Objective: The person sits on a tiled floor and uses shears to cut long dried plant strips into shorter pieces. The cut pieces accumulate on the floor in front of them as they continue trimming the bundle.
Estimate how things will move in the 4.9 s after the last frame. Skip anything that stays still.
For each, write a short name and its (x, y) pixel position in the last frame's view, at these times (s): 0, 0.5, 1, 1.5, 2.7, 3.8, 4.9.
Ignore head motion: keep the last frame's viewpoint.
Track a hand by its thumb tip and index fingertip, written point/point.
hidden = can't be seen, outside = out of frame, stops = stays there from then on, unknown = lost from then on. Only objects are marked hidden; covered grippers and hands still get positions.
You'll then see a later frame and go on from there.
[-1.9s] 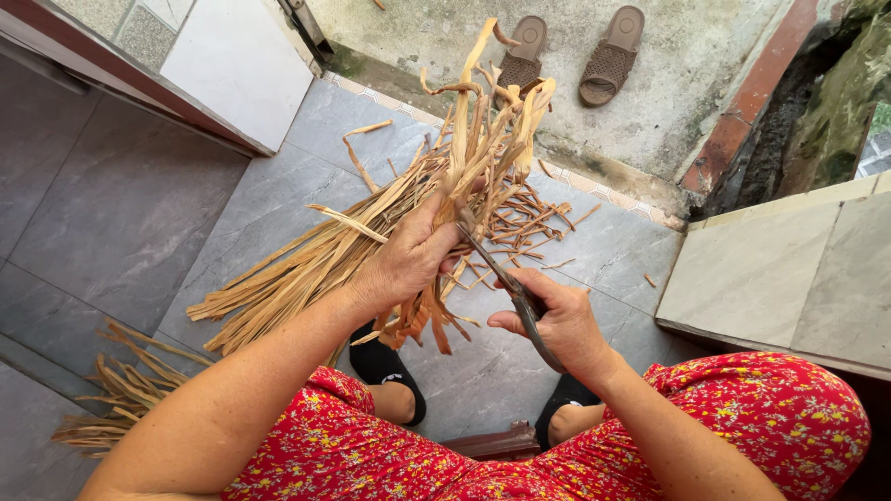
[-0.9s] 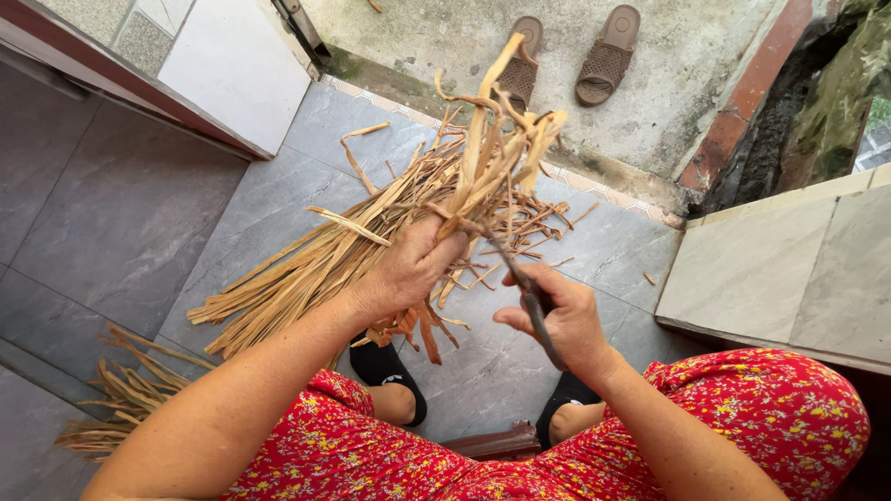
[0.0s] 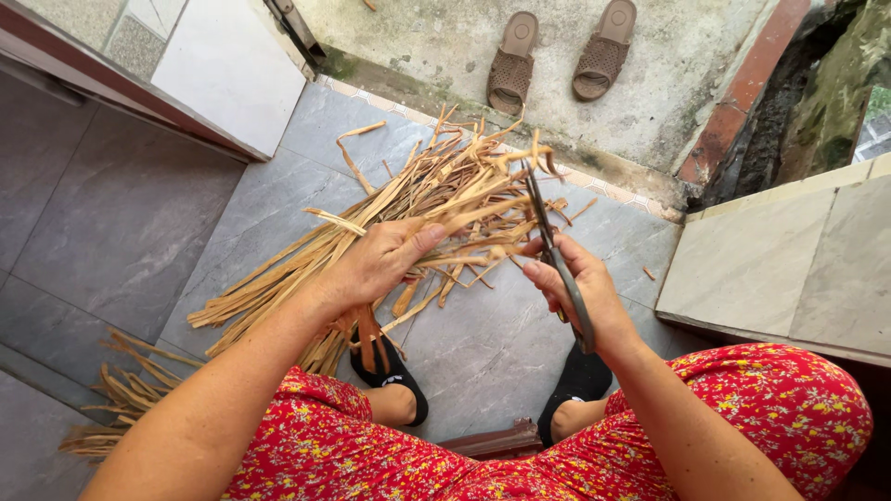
dark metal shears: (551, 255) (543, 265) (543, 274) (549, 273) (547, 274) (571, 255) (558, 258)
bundle of dried plant strips: (439, 230) (426, 222) (424, 222) (422, 212) (428, 234) (427, 228) (409, 214)
left hand: (440, 231)/(455, 233) (427, 236)/(435, 222) (431, 236)/(439, 218) (418, 213)/(411, 240) (428, 248)/(434, 243) (423, 240)/(433, 228) (411, 232)/(429, 226)
right hand: (529, 265)/(531, 255) (514, 285)/(520, 253) (511, 293)/(522, 263) (517, 290)/(528, 261) (518, 300)/(525, 264) (536, 274)/(551, 242) (528, 277)/(534, 254)

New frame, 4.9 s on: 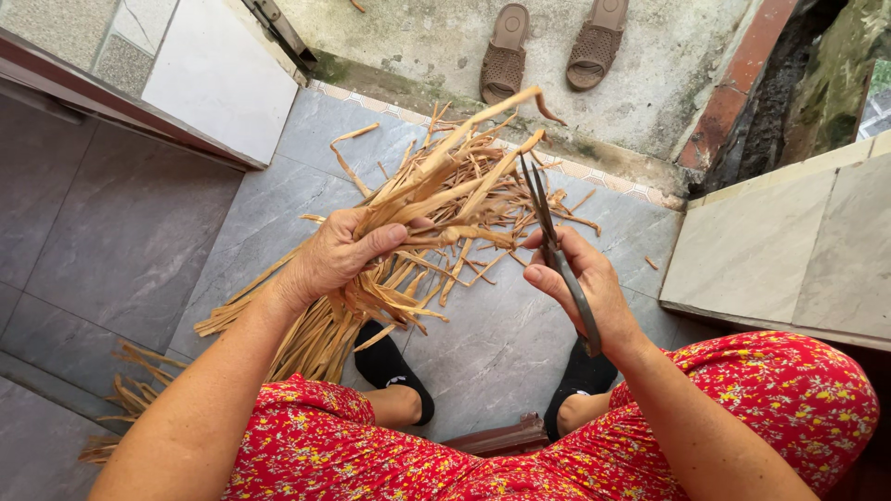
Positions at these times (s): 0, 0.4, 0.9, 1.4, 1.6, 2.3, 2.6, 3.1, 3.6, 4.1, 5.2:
dark metal shears: (554, 252) (548, 254) (558, 250) (539, 274) (532, 276) (532, 271) (519, 275) (529, 272) (515, 272) (519, 274) (564, 227)
bundle of dried plant strips: (401, 216) (396, 210) (401, 214) (399, 208) (398, 206) (369, 187) (363, 181) (370, 183) (393, 205) (389, 197) (407, 230)
left hand: (403, 233)/(423, 226) (397, 228)/(417, 222) (405, 239)/(422, 229) (399, 227)/(415, 218) (399, 225)/(417, 221) (370, 197)/(398, 198) (356, 188)/(392, 192) (363, 195)/(397, 199) (390, 216)/(414, 221) (379, 213)/(386, 235) (388, 252)/(414, 257)
right hand: (525, 272)/(530, 249) (521, 275)/(526, 252) (532, 270)/(533, 255) (511, 293)/(521, 268) (502, 298)/(514, 273) (504, 297)/(510, 275) (501, 297)/(496, 277) (519, 278)/(507, 281) (492, 297)/(494, 276) (502, 292)/(500, 283) (565, 238)/(536, 236)

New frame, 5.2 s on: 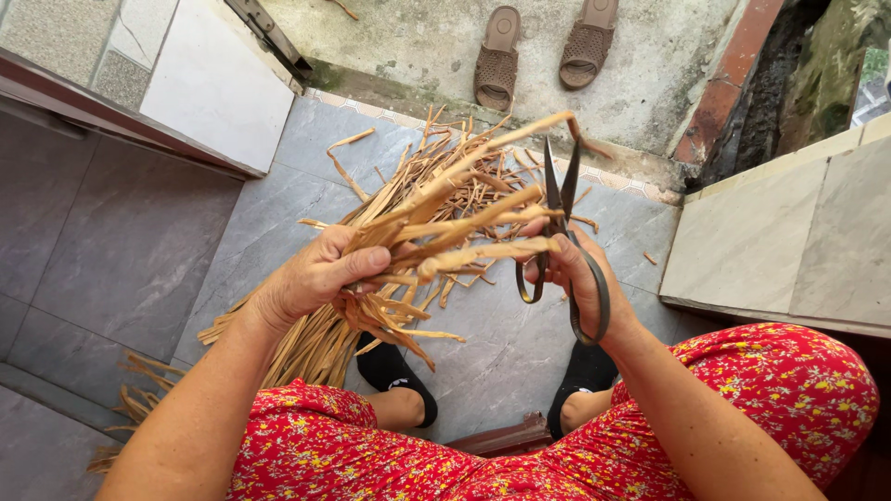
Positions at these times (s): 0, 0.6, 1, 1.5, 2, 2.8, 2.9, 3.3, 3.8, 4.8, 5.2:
dark metal shears: (560, 227) (543, 250) (505, 269) (583, 223) (649, 203) (468, 241) (474, 247) (606, 175) (660, 134) (690, 116) (648, 208)
bundle of dried plant strips: (404, 234) (377, 202) (461, 165) (562, 173) (517, 210) (333, 221) (320, 218) (239, 235) (377, 103) (441, 49) (350, 222)
left hand: (385, 257)/(412, 260) (371, 220)/(396, 232) (489, 196)/(491, 197) (541, 279)/(499, 131) (414, 273)/(410, 246) (331, 285)/(316, 257) (330, 271)/(319, 240) (220, 181)/(228, 183) (384, 51)/(372, 55) (443, 74)/(434, 47) unknown
right hand: (560, 238)/(532, 237) (527, 256)/(520, 252) (462, 291)/(481, 243) (527, 206)/(540, 182) (619, 158)/(618, 169) (435, 262)/(436, 234) (440, 257)/(439, 231) (566, 173)/(569, 151) (622, 153)/(620, 129) (668, 147)/(652, 118) (654, 151)/(644, 159)

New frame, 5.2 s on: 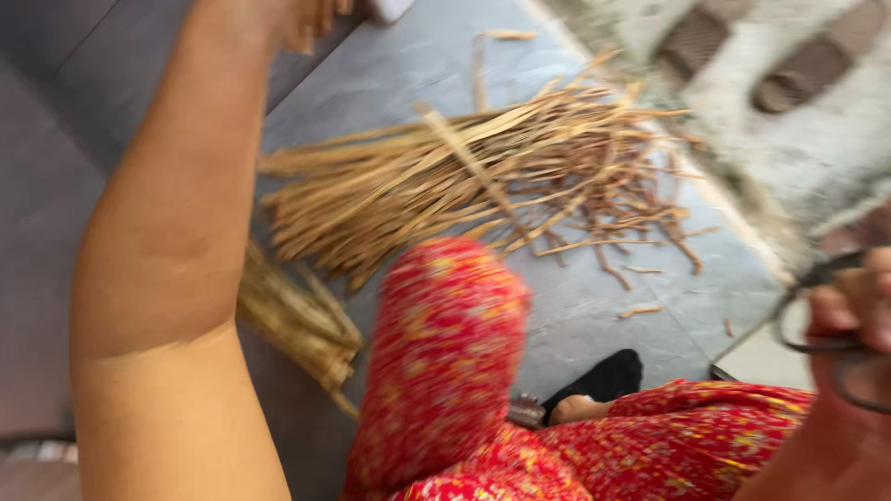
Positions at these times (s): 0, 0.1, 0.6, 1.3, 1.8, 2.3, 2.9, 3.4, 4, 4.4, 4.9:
dark metal shears: (840, 320) (811, 307) (733, 270) (833, 294) (820, 274) (796, 264) (791, 264) (776, 265) (663, 263) (590, 288) (635, 285)
bundle of dried plant strips: (461, 110) (393, 148) (181, 267) hidden hidden hidden hidden hidden hidden hidden hidden
bundle of long dried plant strips: hidden hidden hidden hidden hidden hidden (352, 152) (309, 82) (427, 129) (539, 117) (603, 126)

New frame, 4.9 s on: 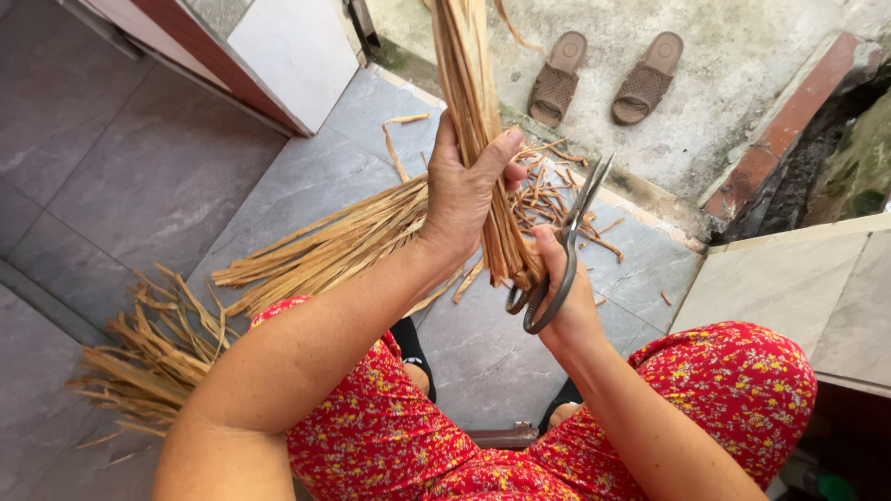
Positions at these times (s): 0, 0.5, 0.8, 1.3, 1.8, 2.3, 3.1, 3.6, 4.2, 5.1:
dark metal shears: (564, 246) (552, 244) (505, 275) (474, 342) (468, 338) (518, 307) (583, 266) (579, 262) (571, 272) (590, 270)
bundle of long dried plant strips: (480, 139) (517, 147) (478, 149) (465, 161) (454, 159) (428, 152) (491, 174) (497, 183) (512, 203) (511, 206)
left hand: (514, 135)/(491, 121) (540, 189)/(530, 167) (507, 135)/(504, 129) (494, 135)/(505, 122) (482, 137)/(497, 139) (429, 116)/(472, 145) (500, 189)/(500, 192) (505, 212)/(510, 202) (517, 231)/(519, 235) (501, 230)/(502, 217)
right hand: (546, 230)/(528, 232) (497, 261)/(525, 239) (465, 295)/(493, 282) (446, 352)/(468, 340) (447, 365)/(466, 345) (500, 325)/(517, 302) (551, 288)/(580, 251) (550, 286)/(585, 247) (536, 293)/(568, 256) (557, 285)/(584, 249)

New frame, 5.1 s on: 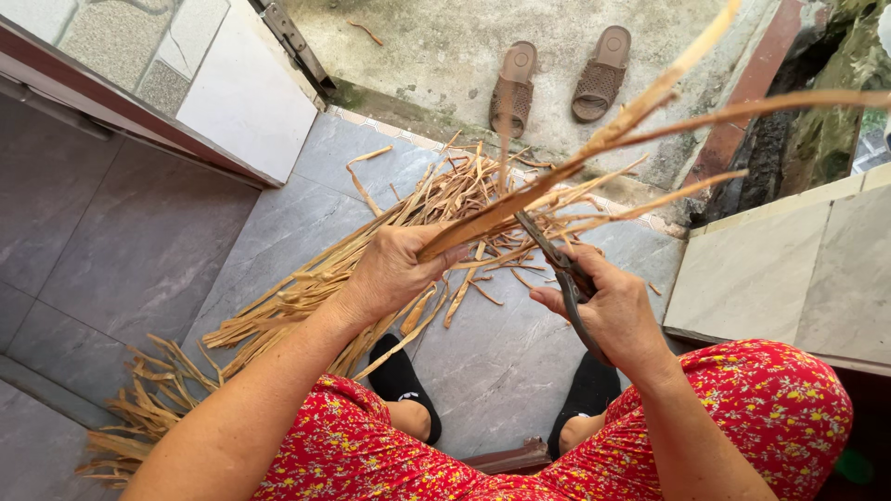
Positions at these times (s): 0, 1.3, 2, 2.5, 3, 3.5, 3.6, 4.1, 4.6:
dark metal shears: (565, 274) (565, 280) (594, 262) (573, 268) (578, 263) (577, 263) stops
bundle of long dried plant strips: (473, 227) (441, 214) (450, 229) (461, 236) (462, 246) (461, 244) (461, 244) (464, 247) (465, 255)
left hand: (468, 253)/(468, 239) (438, 236)/(449, 224) (429, 243)/(448, 249) (434, 241)/(449, 255) (433, 251)/(423, 295) (429, 246)/(424, 293) (429, 247)/(424, 292) (427, 250)/(415, 292) (428, 261)/(432, 268)
right hand: (535, 296)/(557, 254) (535, 301)/(545, 275) (563, 274)/(569, 258) (541, 290)/(555, 252) (546, 281)/(559, 250) (544, 282)/(557, 251) (545, 282)/(554, 250) (549, 289)/(553, 258) (547, 289)/(549, 265)

